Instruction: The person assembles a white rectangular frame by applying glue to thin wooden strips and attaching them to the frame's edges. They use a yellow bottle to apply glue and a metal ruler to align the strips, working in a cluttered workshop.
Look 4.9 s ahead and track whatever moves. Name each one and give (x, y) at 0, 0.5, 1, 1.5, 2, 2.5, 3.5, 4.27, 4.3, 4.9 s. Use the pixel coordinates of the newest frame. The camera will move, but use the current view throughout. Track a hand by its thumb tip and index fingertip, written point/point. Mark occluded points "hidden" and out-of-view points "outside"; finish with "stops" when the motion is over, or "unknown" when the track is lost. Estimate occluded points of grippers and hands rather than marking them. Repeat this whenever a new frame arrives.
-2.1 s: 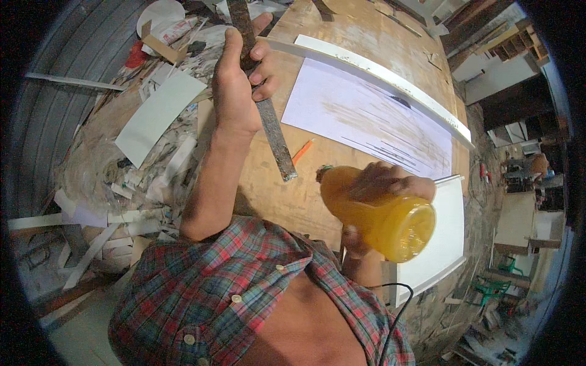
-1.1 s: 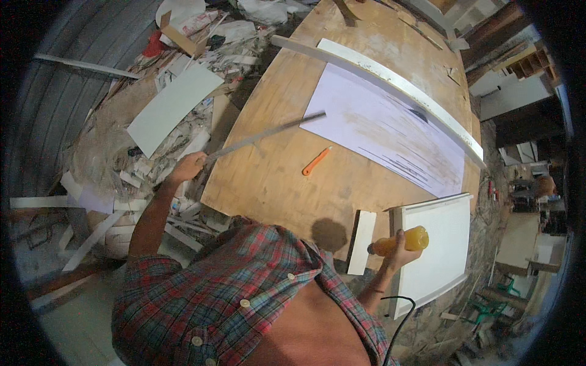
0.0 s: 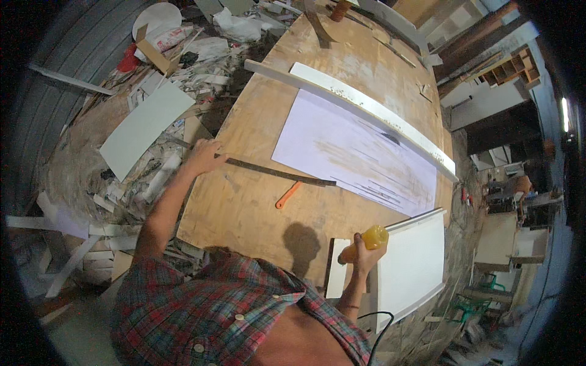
yellow glue bottle: (363, 245) (344, 219) (332, 215) (325, 221) (399, 261) (395, 273) (381, 259) (380, 245) (382, 248) (359, 214)
long rusty metal ruler: (252, 167) (249, 167) (249, 152) (252, 148) (237, 147) (224, 137) (211, 129) (228, 132) (226, 136) (240, 153)
left hand: (225, 157)/(221, 146) (304, 189)/(303, 201) (309, 188)/(309, 195) (297, 186)/(301, 183) (304, 219)/(310, 204) (303, 223)/(306, 203) (299, 219)/(300, 198) (278, 203)/(283, 188) (278, 203)/(283, 187) (253, 196)/(263, 185)
right hand: (356, 234)/(374, 229) (336, 206)/(344, 197) (326, 207)/(326, 201) (320, 217)/(323, 205) (415, 297)/(442, 251) (399, 309)/(434, 265) (384, 306)/(429, 257) (392, 271)/(416, 237) (397, 277)/(422, 241) (343, 217)/(358, 197)

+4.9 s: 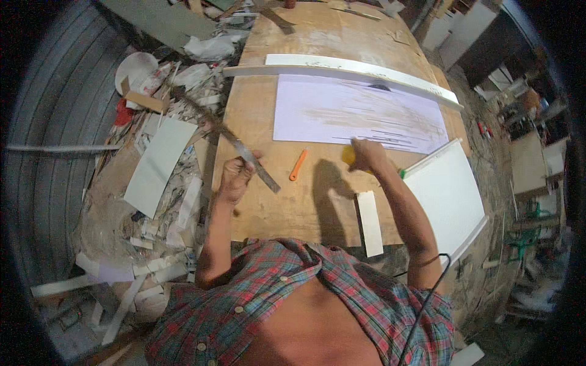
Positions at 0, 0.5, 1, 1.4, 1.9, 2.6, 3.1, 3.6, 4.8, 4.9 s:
long rusty metal ruler: (227, 135) (221, 121) (242, 125) (251, 161) (298, 238) (421, 325) (427, 272) (387, 227) (395, 237) (395, 237)
short dark brown strip: (360, 224) (360, 224) (360, 224) (322, 245) (332, 276) (395, 294) (426, 300) (426, 294) (427, 284) (427, 283)
left hand: (249, 164)/(258, 155) (265, 184)/(276, 177) (276, 178)/(284, 174) (261, 198)/(266, 192) (323, 255)/(322, 246) (413, 321)/(414, 309) (414, 271)/(413, 265) (374, 238)/(366, 243) (420, 285)/(418, 282) (422, 282)/(420, 279)
right hand: (349, 166)/(356, 143) (354, 194)/(350, 179) (305, 197)/(308, 184) (320, 256)/(326, 243) (324, 284)/(332, 264) (425, 334)/(428, 322) (427, 304)/(423, 298) (430, 296)/(430, 288) (418, 284)/(416, 274) (418, 282)/(416, 273)

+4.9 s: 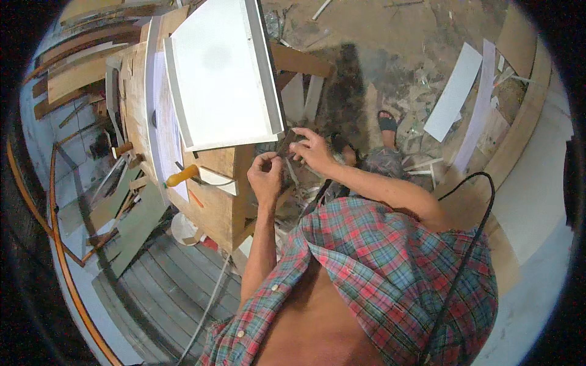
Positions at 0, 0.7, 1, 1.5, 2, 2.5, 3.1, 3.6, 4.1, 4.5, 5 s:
short dark brown strip: (285, 145) (277, 141) (277, 140) (273, 151) (266, 151) (274, 147) (276, 139) (274, 138) (263, 143) (289, 132) (302, 121)
left hand: (277, 157)/(275, 155) (267, 149)/(264, 145) (268, 146)/(266, 144) (260, 166)/(258, 163) (252, 169)/(250, 167) (258, 158)/(256, 154) (267, 145)/(263, 141) (268, 141)/(265, 138) (262, 143)/(255, 135) (279, 151)/(283, 148) (298, 124)/(306, 122)
right hand: (293, 146)/(294, 131) (288, 139)/(288, 136) (289, 140)/(287, 137) (289, 141)/(288, 131) (295, 145)/(293, 134) (297, 147)/(296, 140) (286, 140)/(287, 136) (288, 142)/(287, 130) (291, 137)/(286, 128) (296, 132)/(290, 121) (301, 117)/(296, 111)

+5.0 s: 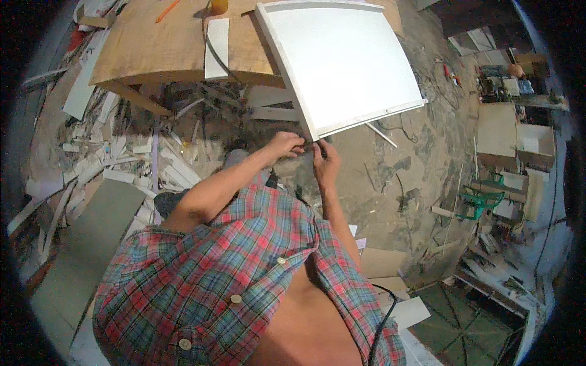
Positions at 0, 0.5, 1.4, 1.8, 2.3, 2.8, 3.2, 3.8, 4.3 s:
short dark brown strip: (309, 145) (309, 136) (303, 132) (303, 134) stops
right hand: (316, 146)/(320, 141) (316, 139)/(318, 135) (306, 137)/(309, 131) (309, 136)/(312, 132) (310, 138)/(312, 134) (307, 138)/(310, 134) stops

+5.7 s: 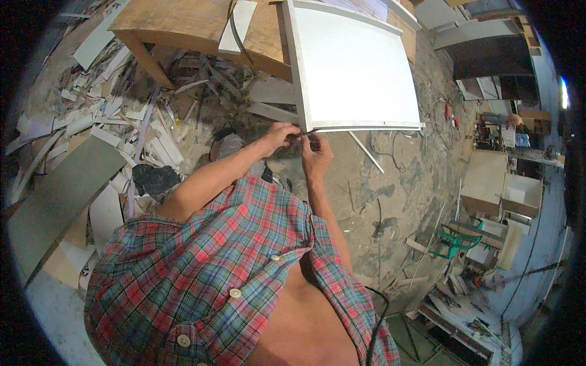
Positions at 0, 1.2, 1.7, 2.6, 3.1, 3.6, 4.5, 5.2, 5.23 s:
short dark brown strip: (305, 135) (296, 120) (300, 112) (300, 114) (298, 114) (302, 123) (292, 134) stops
left hand: (297, 129)/(301, 133) (290, 131)/(311, 116) (293, 118)/(309, 114) (292, 121)/(307, 112) (289, 119)/(307, 117) (298, 131)/(314, 111) (292, 129)/(310, 125) (292, 136)/(306, 131) (292, 135)/(305, 131)
right hand: (306, 138)/(313, 135) (290, 134)/(288, 130) (297, 128)/(290, 120) (299, 129)/(293, 122) (301, 128)/(292, 121) (297, 156)/(288, 149) (281, 138)/(298, 134) stops

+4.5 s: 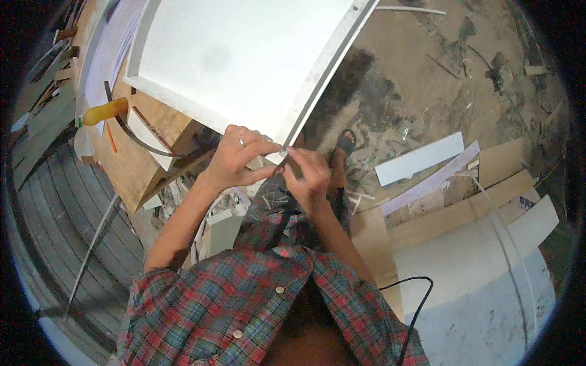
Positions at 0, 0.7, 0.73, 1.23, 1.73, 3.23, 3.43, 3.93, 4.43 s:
short dark brown strip: (280, 166) (279, 169) (279, 170) (262, 169) (256, 173) (258, 167) (259, 167) (252, 165) (253, 167)
left hand: (272, 166)/(277, 148) (276, 180)/(280, 163) (275, 180)/(279, 163) (263, 179)/(270, 159) (260, 182)/(268, 162) (257, 175)/(266, 159) (259, 175)/(268, 160) (256, 173)/(264, 155) (266, 162)/(254, 144)
right hand: (284, 166)/(290, 148) (284, 167)/(289, 153) (283, 168)/(289, 154) (274, 169)/(283, 159) (270, 172)/(277, 166) (277, 153)/(276, 153) (280, 154)/(279, 153) (274, 152)/(271, 151) (271, 150)/(265, 144)

